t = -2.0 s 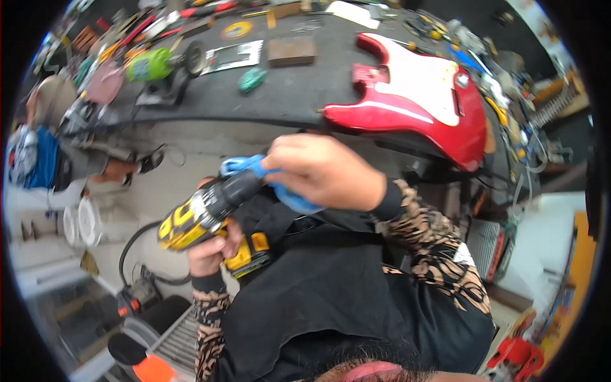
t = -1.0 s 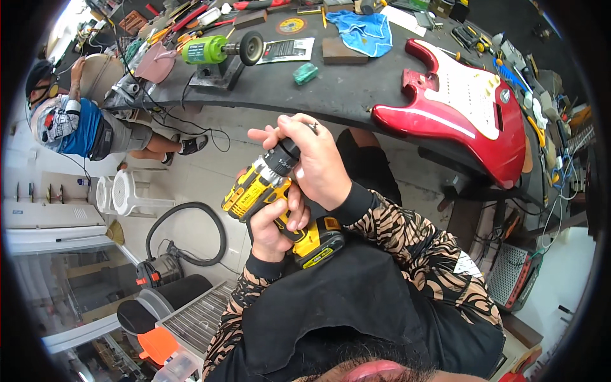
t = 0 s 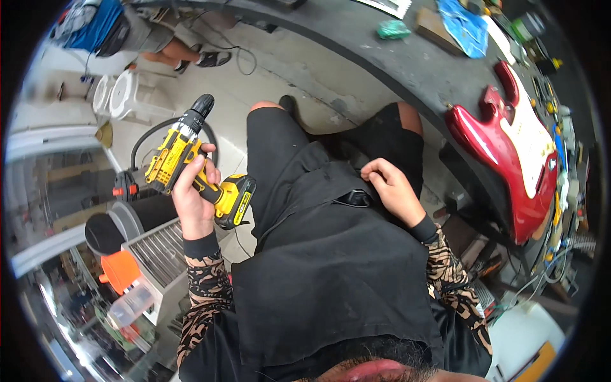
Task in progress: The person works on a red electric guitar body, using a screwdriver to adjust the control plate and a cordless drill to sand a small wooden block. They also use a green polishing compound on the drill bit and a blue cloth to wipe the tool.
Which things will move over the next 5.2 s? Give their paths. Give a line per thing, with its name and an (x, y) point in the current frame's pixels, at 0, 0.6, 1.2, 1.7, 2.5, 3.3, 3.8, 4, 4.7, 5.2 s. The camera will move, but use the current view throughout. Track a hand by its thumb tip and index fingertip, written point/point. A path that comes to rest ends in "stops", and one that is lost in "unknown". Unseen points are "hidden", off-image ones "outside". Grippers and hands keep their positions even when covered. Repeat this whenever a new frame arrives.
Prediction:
yellow and black cordless drill: (186, 160) (160, 210) (190, 171) (212, 194) (210, 197) (181, 212) (455, 67) (517, 53) (475, 31) (475, 31)
left hand: (198, 158)/(199, 143) (160, 200)/(159, 190) (194, 160)/(196, 156) (218, 189)/(219, 190) (216, 189)/(220, 186) (196, 206)/(189, 193) (437, 100)/(479, 17) (496, 55)/(527, 30) (403, 152)/(415, 154) (328, 185)/(330, 180)
right hand: (370, 174)/(365, 173) (303, 142)/(299, 141) (250, 96)/(252, 92) (266, 80)/(268, 76) (235, 98)/(238, 100) (205, 165)/(195, 157) (441, 201)/(439, 190) (511, 235)/(512, 230) (560, 151)/(559, 147) (552, 119)/(553, 123)

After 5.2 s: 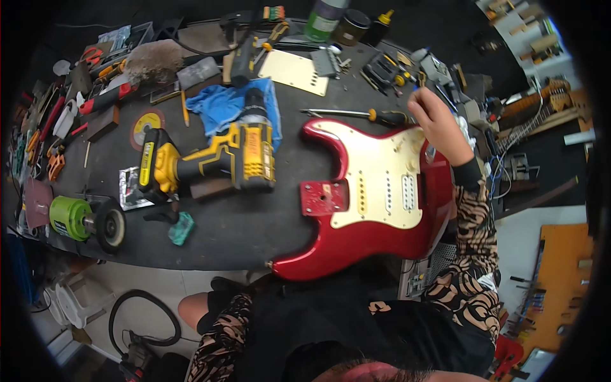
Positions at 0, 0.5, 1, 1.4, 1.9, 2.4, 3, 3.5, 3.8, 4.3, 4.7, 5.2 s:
black and yellow screwdriver: (368, 116) (368, 116) (368, 116) (368, 116) (364, 97) (435, 119) (421, 118) (421, 125) (422, 127) (432, 130) stops
small metal screw: hidden (400, 141) (393, 141) (393, 139) (386, 135) (386, 136) (390, 133) (394, 135) (411, 144) stops
left hand: (258, 295)/(257, 288) (253, 283)/(249, 275) (331, 317)/(324, 282) (338, 110)/(333, 94) (326, 90)/(329, 84) (426, 93)/(425, 90) (411, 118)/(415, 112) (414, 119)/(415, 117) (416, 118)/(418, 115) (422, 122)/(427, 111) (414, 124)/(418, 111) (407, 123)/(414, 114)
right hand: (411, 105)/(414, 106) (411, 138)/(411, 134) (404, 139)/(404, 135) (402, 135)/(405, 132) (397, 131)/(394, 126) (397, 131)/(393, 126) (395, 130)/(394, 127) (398, 132)/(390, 125) (416, 118)/(407, 106) (441, 111)/(431, 99) (444, 117)/(433, 96) (439, 111)/(429, 106)

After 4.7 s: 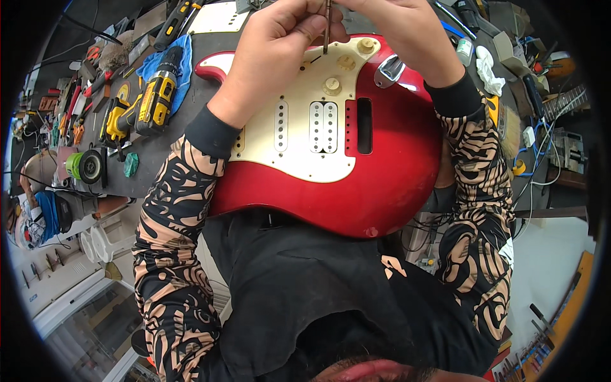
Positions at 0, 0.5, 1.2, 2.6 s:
black and yellow screwdriver: (327, 21) (326, 23) (333, 14) (255, 1)
small metal screw: (326, 53) (326, 53) hidden (325, 66)
left hand: (329, 26)/(337, 8) (322, 28)/(333, 14) (339, 31)/(342, 26) (297, 35)/(298, 25)
right hand: outside outside outside (340, 56)/(327, 47)

